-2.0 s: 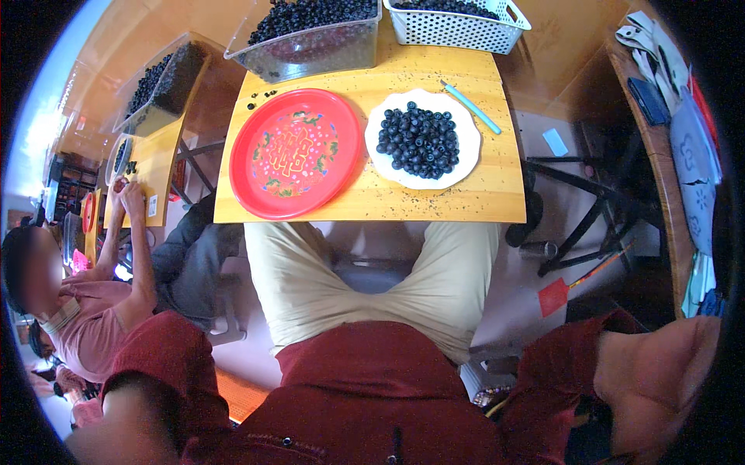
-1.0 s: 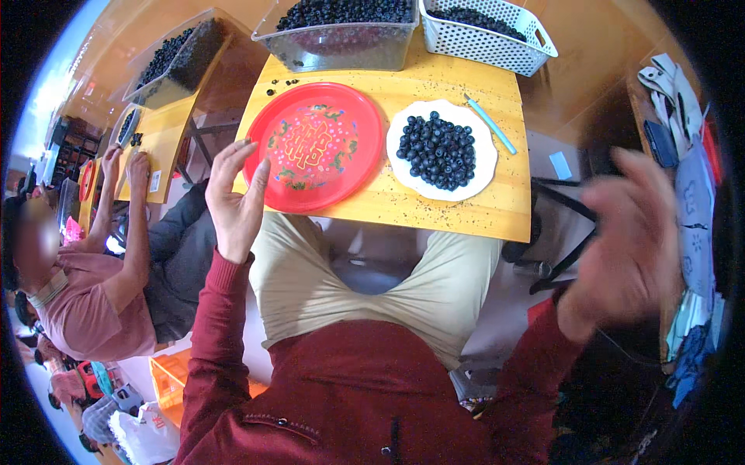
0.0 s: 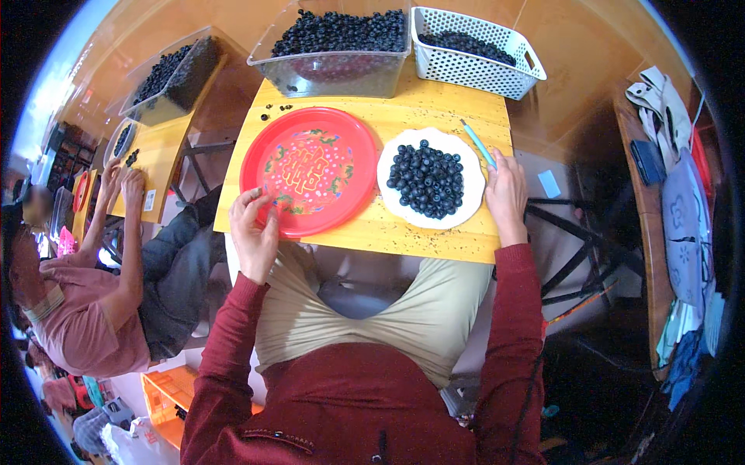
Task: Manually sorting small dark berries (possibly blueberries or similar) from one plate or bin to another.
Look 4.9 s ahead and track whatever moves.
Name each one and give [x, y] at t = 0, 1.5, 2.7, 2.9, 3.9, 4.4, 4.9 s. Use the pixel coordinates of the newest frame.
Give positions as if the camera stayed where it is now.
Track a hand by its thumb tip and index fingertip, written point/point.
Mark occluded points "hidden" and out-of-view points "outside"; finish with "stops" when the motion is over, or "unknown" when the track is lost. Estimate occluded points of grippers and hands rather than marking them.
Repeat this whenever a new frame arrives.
teal craft knife: [480, 144] [510, 158] [499, 163] [500, 164] [495, 159] [484, 156] [479, 150]
right hand: [492, 167]/[495, 151] [499, 162]/[504, 160] [491, 171]/[494, 168] [492, 172]/[495, 169] [492, 171]/[493, 161] [484, 169]/[485, 161] [484, 166]/[481, 159]

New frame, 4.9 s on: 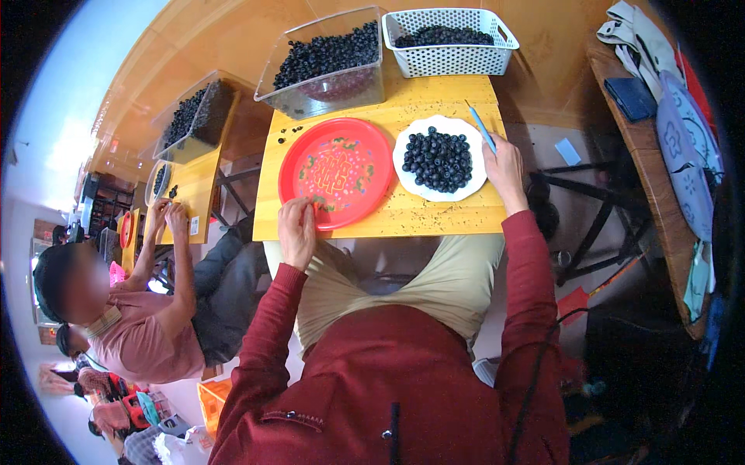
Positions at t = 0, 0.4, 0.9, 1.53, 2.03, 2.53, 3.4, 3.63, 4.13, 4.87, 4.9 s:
left hand: [309, 208]/[307, 201] [307, 206]/[307, 199] [308, 207]/[307, 202] [295, 208]/[279, 197] [296, 212]/[283, 197] [298, 215]/[285, 199] [322, 192]/[311, 178] [391, 177]/[390, 163] [427, 183]/[431, 168] [425, 179]/[424, 167] [424, 180]/[425, 168]

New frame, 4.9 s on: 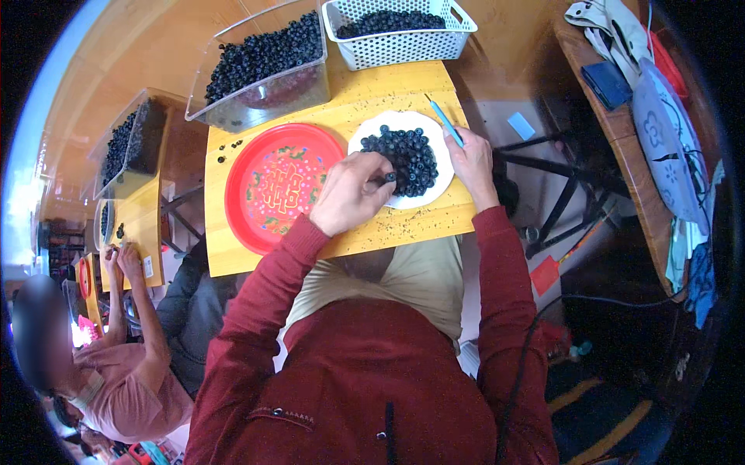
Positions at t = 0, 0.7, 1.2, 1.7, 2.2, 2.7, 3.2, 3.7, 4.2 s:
teal craft knife: [445, 122] [450, 119] [491, 138] [388, 211] [340, 245] [336, 258] [338, 253] [353, 229] [334, 258]
small dark berry: [390, 177] [340, 186] [299, 213] [295, 227] [305, 241] [314, 245] [314, 246] [289, 264] [312, 265]
left hand: [387, 187]/[386, 173] [332, 186]/[340, 176] [290, 216]/[291, 205] [287, 233]/[288, 219] [294, 245]/[298, 230] [302, 248]/[307, 232] [302, 248]/[309, 234] [275, 264]/[284, 253] [301, 260]/[306, 250]
right hand: [446, 131]/[448, 130] [448, 130]/[449, 127] [481, 149]/[488, 134] [397, 234]/[394, 220] [349, 263]/[347, 236] [346, 266]/[339, 244] [348, 263]/[340, 242] [360, 242]/[354, 216] [314, 272]/[311, 255]

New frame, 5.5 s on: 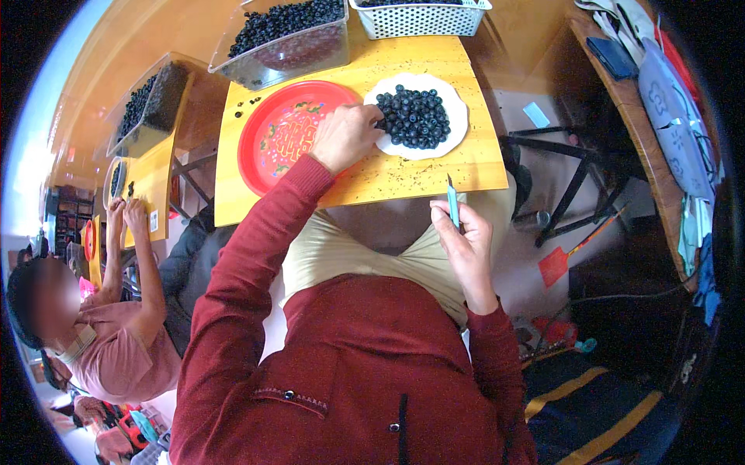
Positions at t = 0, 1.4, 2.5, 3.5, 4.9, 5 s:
teal craft knife: [453, 205] [409, 172] [411, 192] [381, 193] [388, 194] [387, 195]
small dark berry: hidden [387, 167] [382, 195] [354, 186] [368, 178] [366, 177]
left hand: [378, 131]/[376, 119] [378, 161]/[389, 155] [372, 190]/[385, 181] [347, 185]/[356, 177] [351, 182]/[363, 174] [352, 181]/[363, 173]
right hand: [435, 212]/[431, 208] [393, 173]/[394, 153] [381, 203]/[390, 191] [380, 203]/[382, 181] [394, 201]/[396, 184] [391, 205]/[394, 186]

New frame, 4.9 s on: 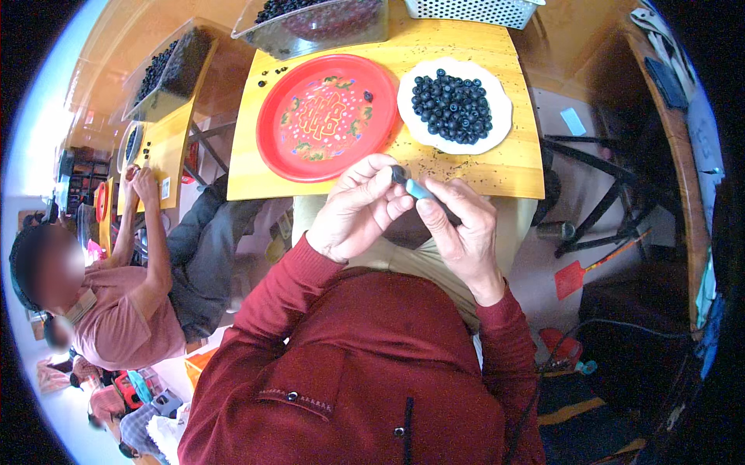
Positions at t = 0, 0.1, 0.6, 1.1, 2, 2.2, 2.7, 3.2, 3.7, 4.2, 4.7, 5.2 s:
teal craft knife: [417, 191] [416, 191] [415, 191] [426, 175] [451, 179] [462, 185] [475, 197] [489, 198] [489, 203] [489, 195] [453, 181] [423, 176]
small dark berry: [398, 173] [396, 172] [394, 175] [391, 179] [358, 112] [359, 100] [368, 94] [344, 88] [321, 83] stops
small dark berry: hidden hidden hidden hidden hidden hidden hidden hidden [424, 113] [427, 104] [401, 157] [396, 179]
left hand: [377, 172]/[392, 164] [378, 171]/[392, 163] [374, 174]/[388, 166] [371, 178]/[384, 171] [358, 117]/[355, 115] [355, 103]/[353, 93] [368, 101]/[371, 91] [374, 93]/[374, 81] [417, 123]/[421, 110] [418, 115]/[424, 103] [390, 162]/[395, 144] [399, 187]/[393, 174]
right hand: [423, 199]/[426, 180] [419, 203]/[424, 182] [420, 200]/[424, 180] [429, 187]/[428, 169] [440, 184]/[438, 177] [451, 191]/[449, 183] [464, 200]/[463, 192] [476, 202]/[475, 195] [477, 207]/[476, 200] [475, 201]/[474, 193] [440, 188]/[438, 178] [392, 186]/[401, 175]

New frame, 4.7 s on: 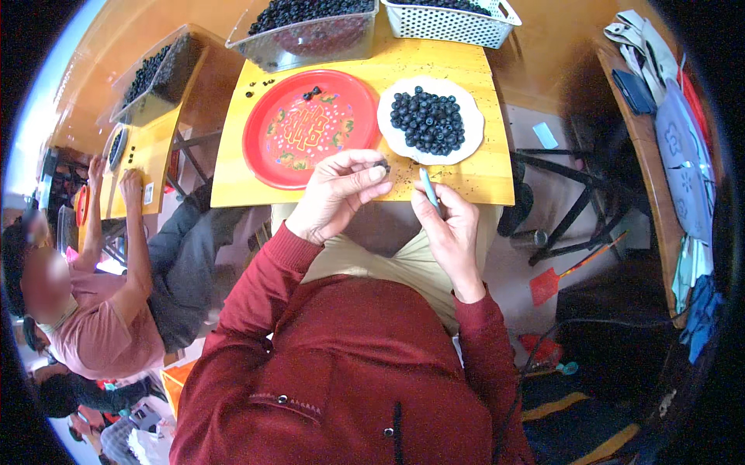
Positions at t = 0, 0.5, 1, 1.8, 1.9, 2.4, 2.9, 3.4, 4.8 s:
teal craft knife: [430, 189] [402, 184] [409, 181] [414, 186] [412, 185] [388, 205] [381, 212] [385, 215] [397, 210]
small dark berry: [382, 166] [377, 187] [377, 201] [374, 203] [372, 204] [358, 201] [360, 200] [365, 202] [358, 206]
left hand: [371, 171]/[377, 154] [379, 195]/[373, 183] [378, 211]/[368, 198] [366, 207]/[373, 199] [360, 207]/[369, 200] [344, 204]/[353, 193] [345, 201]/[352, 190] [349, 203]/[358, 193] [346, 205]/[352, 199]
right hand: [417, 196]/[415, 187] [373, 193]/[381, 184] [381, 199]/[380, 197] [387, 200]/[378, 199] [386, 198]/[376, 199] [378, 209]/[379, 190] [377, 219]/[380, 202] [384, 224]/[386, 204] [398, 218]/[394, 201]

